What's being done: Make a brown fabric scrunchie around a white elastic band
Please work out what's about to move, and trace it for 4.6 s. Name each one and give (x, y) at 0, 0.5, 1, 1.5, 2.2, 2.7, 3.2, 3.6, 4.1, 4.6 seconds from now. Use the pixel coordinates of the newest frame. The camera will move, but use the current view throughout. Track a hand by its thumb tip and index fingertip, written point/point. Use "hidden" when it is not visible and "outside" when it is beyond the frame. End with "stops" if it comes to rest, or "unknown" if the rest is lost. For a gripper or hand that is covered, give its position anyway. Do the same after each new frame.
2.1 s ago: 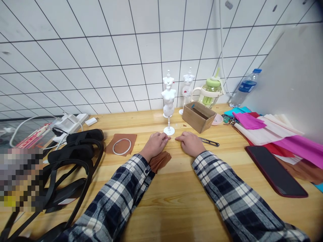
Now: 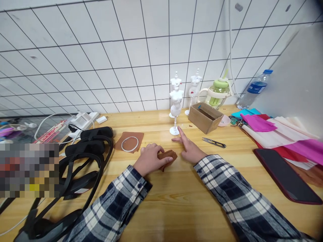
pleated brown fabric piece: (167, 157) (170, 160) (172, 159) (172, 159) (173, 159) (175, 160) (172, 160) (170, 161) stops
left hand: (171, 158)/(164, 153) (176, 164)/(171, 155) (171, 160)/(171, 159) (169, 159)/(170, 159) (171, 159)/(171, 159) (171, 161)/(175, 161) (169, 168)/(177, 162) (164, 167)/(167, 158) (162, 164)/(166, 164) (158, 161)/(163, 161)
right hand: (184, 152)/(179, 127) (180, 158)/(176, 133) (180, 159)/(173, 139) (181, 160)/(173, 139) (182, 159)/(172, 141) (182, 159)/(170, 143) (180, 155)/(175, 137) (178, 157)/(175, 136) (178, 157)/(175, 138) (182, 158)/(176, 135)

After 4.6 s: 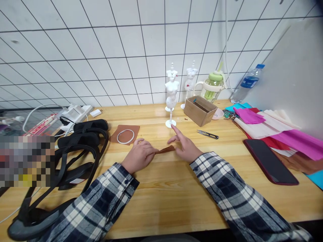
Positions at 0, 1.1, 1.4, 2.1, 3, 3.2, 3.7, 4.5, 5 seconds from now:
pleated brown fabric piece: (165, 150) (160, 151) (160, 149) (160, 152) (162, 148) (159, 152) (159, 153) (158, 150) (155, 151)
left hand: (154, 152)/(159, 152) (160, 156)/(159, 150) (159, 154)/(159, 151) (158, 155)/(159, 149) (152, 145)/(154, 138) (161, 154)/(160, 144) (160, 155)/(160, 152) (159, 154)/(160, 150) (160, 153)/(160, 144)
right hand: (177, 149)/(171, 126) (171, 150)/(167, 129) (171, 150)/(167, 129) (169, 150)/(168, 131) (170, 148)/(172, 127) (169, 151)/(169, 128) (170, 151)/(167, 129) (170, 148)/(168, 128) (171, 144)/(169, 141)

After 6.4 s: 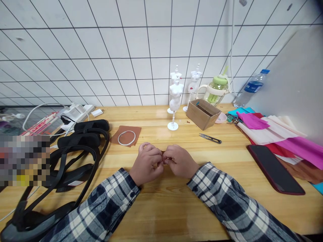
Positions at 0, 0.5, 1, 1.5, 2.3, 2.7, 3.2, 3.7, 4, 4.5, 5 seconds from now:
pleated brown fabric piece: (163, 159) (156, 154) (158, 153) (159, 153) (156, 155) (159, 153) (155, 159) (154, 161) (154, 161) (154, 162) (155, 159)
left hand: (161, 162)/(162, 165) (150, 144)/(151, 133) (163, 166)/(153, 162) (163, 164)/(156, 160) (139, 145)/(156, 160) (156, 153)/(162, 158) (146, 142)/(161, 158) (145, 141)/(161, 158) (145, 141)/(161, 159) (146, 142)/(161, 162) (149, 145)/(163, 155)
right hand: (167, 161)/(165, 164) (170, 148)/(172, 131) (170, 146)/(170, 137) (171, 145)/(166, 142) (169, 147)/(169, 134) (167, 159)/(171, 132) (168, 155)/(166, 140) (167, 154)/(166, 144) (167, 157)/(165, 145) stops

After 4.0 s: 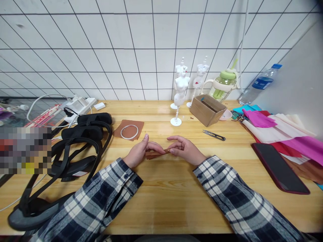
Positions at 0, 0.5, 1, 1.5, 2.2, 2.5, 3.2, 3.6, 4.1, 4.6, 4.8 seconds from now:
pleated brown fabric piece: (156, 155) (157, 156) (158, 153) (163, 153) (159, 157) stops
left hand: (148, 134)/(163, 153) (150, 136)/(164, 156) (153, 139)/(166, 150) (161, 153)/(171, 156) (156, 143)/(169, 155) (156, 142)/(168, 155) (160, 147)/(171, 152) (160, 147)/(171, 152) (159, 146)/(171, 151) (152, 137)/(168, 150) (151, 136)/(167, 149)
right hand: (170, 152)/(168, 140) (170, 153)/(168, 140) (171, 151)/(169, 138) (170, 152)/(168, 139) (169, 154)/(166, 146) (169, 155)/(167, 147) (171, 151)/(169, 144) (171, 149)/(173, 149) (173, 147)/(169, 147) (171, 153)/(169, 149) (170, 150)/(171, 150)

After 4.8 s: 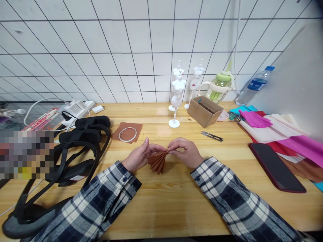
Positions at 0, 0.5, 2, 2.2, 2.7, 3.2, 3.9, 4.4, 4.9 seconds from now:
pleated brown fabric piece: (158, 161) (159, 160) (163, 165) (163, 165) (163, 162) (161, 158) (161, 156) (159, 150) (158, 153)
left hand: (149, 138)/(165, 151) (147, 137)/(157, 143) (163, 165)/(158, 133) (163, 164)/(158, 133) (156, 146)/(157, 139) (167, 160)/(163, 149) (163, 157)/(165, 158) (161, 151)/(162, 153) (161, 153)/(162, 155)
right hand: (168, 152)/(169, 152) (170, 149)/(169, 141) (163, 162)/(163, 161) (164, 163)/(164, 163) (174, 150)/(174, 127) (172, 156)/(171, 130) (170, 156)/(169, 131) (169, 152)/(168, 152) (168, 154)/(164, 154)

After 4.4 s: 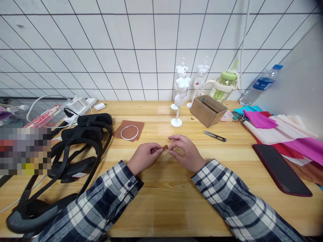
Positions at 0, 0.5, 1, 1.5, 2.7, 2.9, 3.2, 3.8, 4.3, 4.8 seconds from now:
right hand: (171, 151)/(171, 151) (170, 153)/(167, 154) (170, 152)/(169, 154) (170, 152)/(170, 153) (171, 150)/(170, 150) (170, 151)/(169, 151) (169, 151)/(167, 151) (170, 150)/(166, 149) (172, 154)/(161, 151) (169, 150)/(168, 149)

